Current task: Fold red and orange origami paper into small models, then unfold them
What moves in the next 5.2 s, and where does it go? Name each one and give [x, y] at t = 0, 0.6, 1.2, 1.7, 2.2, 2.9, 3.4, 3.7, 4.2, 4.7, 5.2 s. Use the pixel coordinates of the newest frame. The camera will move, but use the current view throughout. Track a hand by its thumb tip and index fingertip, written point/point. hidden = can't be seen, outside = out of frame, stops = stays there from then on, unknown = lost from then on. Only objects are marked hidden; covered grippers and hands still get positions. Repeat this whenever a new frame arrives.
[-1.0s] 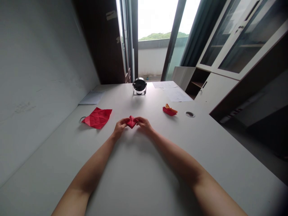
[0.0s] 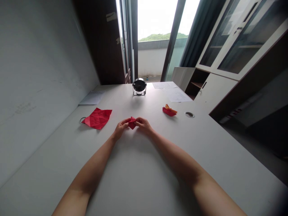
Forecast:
small red origami boat: [132, 123] [133, 124] [134, 129] [131, 122] [134, 125] [132, 123] [132, 124] [131, 123] [130, 125] [131, 123] [134, 123]

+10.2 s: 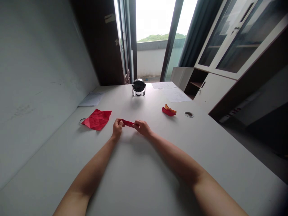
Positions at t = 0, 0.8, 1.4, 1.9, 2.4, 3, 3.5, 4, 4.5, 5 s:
small red origami boat: [128, 124] [130, 124] [130, 125] [129, 124] [129, 124] [130, 123] [129, 123] [129, 122] [157, 110] [168, 112]
left hand: [123, 121]/[123, 121] [130, 125]/[130, 124] [129, 123]/[129, 125] [129, 123]/[129, 124] [130, 125]/[130, 125] [130, 124]/[129, 125] [129, 124]/[130, 124] [126, 122]/[128, 128] [113, 120]/[113, 120] [110, 123]/[105, 119]
right hand: [134, 125]/[135, 127] [134, 125]/[133, 124] [133, 127]/[133, 127] [133, 127]/[133, 128] [133, 127]/[134, 128] [133, 127]/[133, 127] [133, 126]/[134, 127] [134, 124]/[134, 125] [161, 114]/[160, 114] [170, 115]/[171, 116]

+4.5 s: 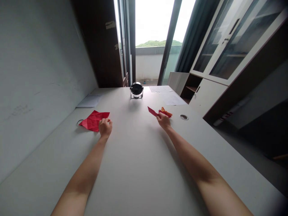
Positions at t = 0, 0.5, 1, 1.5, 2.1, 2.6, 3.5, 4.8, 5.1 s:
small red origami boat: [153, 112] [164, 114] [166, 114] [166, 114] [165, 114] [164, 116] stops
creased red origami sheet: [94, 121] [96, 120] [97, 120] [109, 118] [130, 122] [135, 125] [136, 126] [138, 129] [137, 129]
left hand: [111, 121]/[111, 121] [108, 124]/[103, 120] [106, 124]/[106, 123] [115, 125]/[116, 126] [129, 131]/[131, 132] [133, 134]/[134, 136] [131, 132]/[129, 124] [126, 127]/[129, 124] [126, 125]/[128, 126]
right hand: [157, 117]/[157, 117] [166, 118]/[167, 118] [168, 118]/[169, 118] [168, 118]/[169, 119] [171, 118]/[173, 116] [154, 122]/[152, 121] [146, 125]/[144, 124] [147, 123]/[145, 120] [146, 124]/[145, 120]

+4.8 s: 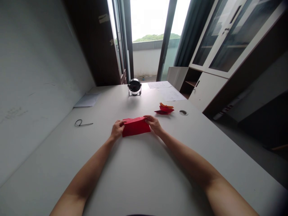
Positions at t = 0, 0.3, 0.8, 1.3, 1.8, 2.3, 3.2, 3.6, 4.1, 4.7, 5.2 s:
creased red origami sheet: [136, 127] [135, 127] [136, 127] [137, 128] [139, 129] [140, 128] [140, 129] [140, 130] [137, 127] [136, 128] [134, 134]
left hand: [125, 125]/[127, 122] [125, 123]/[127, 124] [125, 123]/[126, 123] [128, 125]/[127, 124] [132, 130]/[133, 128] [135, 130]/[134, 133] [134, 133]/[137, 129] [136, 133]/[138, 130] [131, 128]/[134, 125] [133, 129]/[132, 121] [133, 127]/[134, 129]
right hand: [146, 120]/[144, 117] [145, 121]/[144, 117] [145, 120]/[145, 121] [145, 120]/[146, 121] [144, 123]/[145, 123] [145, 121]/[146, 121] [146, 120]/[146, 118] [146, 119]/[145, 117] [142, 122]/[140, 122] [141, 125]/[138, 126] [139, 128]/[138, 130]

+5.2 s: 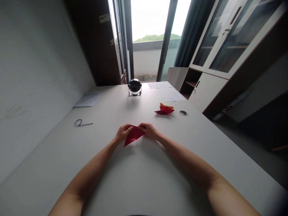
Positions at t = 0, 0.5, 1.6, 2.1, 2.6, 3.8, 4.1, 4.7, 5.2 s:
creased red origami sheet: [134, 134] [132, 130] [135, 128] [138, 129] [137, 130] [135, 129] [136, 130] [134, 127] [135, 127]
left hand: [133, 128]/[133, 129] [129, 124]/[129, 127] [130, 124]/[131, 125] [133, 127]/[133, 124] [138, 134]/[136, 121] [133, 126]/[134, 123] [136, 132]/[135, 122] [131, 130]/[132, 122] [133, 130]/[134, 124]

